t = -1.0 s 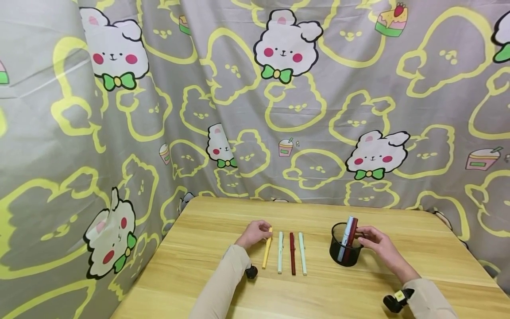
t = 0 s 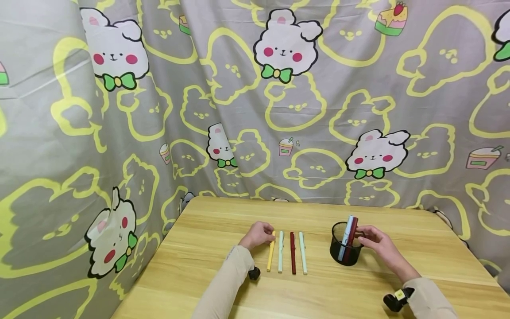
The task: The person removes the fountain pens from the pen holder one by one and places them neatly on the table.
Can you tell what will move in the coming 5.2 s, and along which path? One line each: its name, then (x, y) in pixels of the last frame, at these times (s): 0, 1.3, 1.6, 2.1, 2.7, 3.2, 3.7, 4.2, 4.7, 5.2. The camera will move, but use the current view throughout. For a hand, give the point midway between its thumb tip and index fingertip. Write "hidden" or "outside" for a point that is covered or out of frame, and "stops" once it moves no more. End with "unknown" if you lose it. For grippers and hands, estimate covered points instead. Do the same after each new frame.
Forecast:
light blue fountain pen: (345, 237) (345, 237) (345, 237) (345, 237) (345, 238) (342, 237) (338, 239) (338, 238) (331, 219) (302, 201)
left hand: (276, 238) (303, 217) (328, 218) (345, 220) (355, 220) (349, 219) (341, 222) (339, 224) (328, 200) (295, 183)

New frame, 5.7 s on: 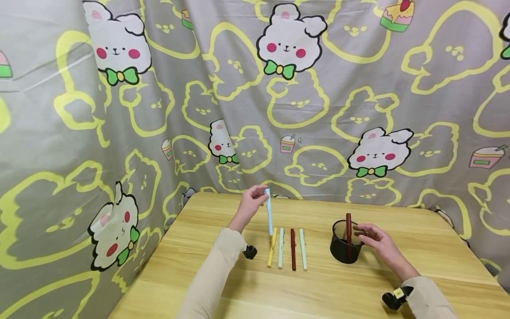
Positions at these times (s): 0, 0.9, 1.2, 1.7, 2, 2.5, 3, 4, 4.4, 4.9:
light blue fountain pen: (269, 212) (259, 238) (260, 240) (262, 241) (264, 242) (266, 243) (266, 243) (264, 239) stops
left hand: (269, 192) (261, 221) (262, 225) (266, 228) (266, 229) (268, 231) (268, 232) (271, 219) (301, 213) (334, 214)

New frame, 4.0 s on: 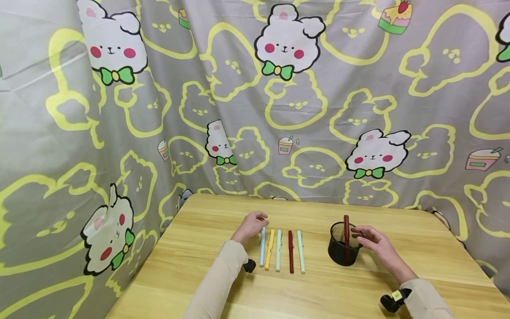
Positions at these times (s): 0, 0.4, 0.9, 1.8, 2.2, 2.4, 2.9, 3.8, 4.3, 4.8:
dark red fountain pen: (347, 238) (347, 238) (347, 238) (346, 237) (343, 237) (343, 238) (342, 239) (337, 236) (333, 226) (317, 212)
left hand: (269, 221) (299, 215) (332, 216) (349, 219) (345, 219) (343, 220) (342, 223) (340, 222) (334, 210) (314, 195)

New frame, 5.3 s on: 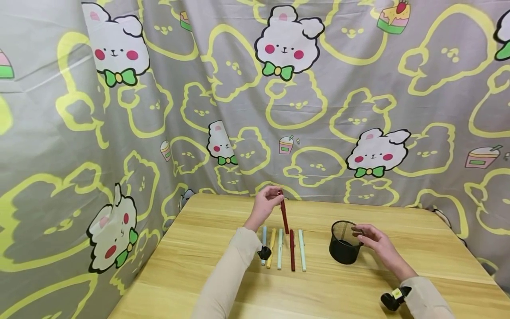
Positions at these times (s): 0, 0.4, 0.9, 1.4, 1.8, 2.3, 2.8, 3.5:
dark red fountain pen: (284, 213) (266, 220) (251, 231) (251, 235) (253, 238) (250, 241) (256, 241) (257, 243)
left hand: (284, 193) (266, 201) (253, 211) (251, 217) (254, 222) (256, 226) (258, 227) (260, 229)

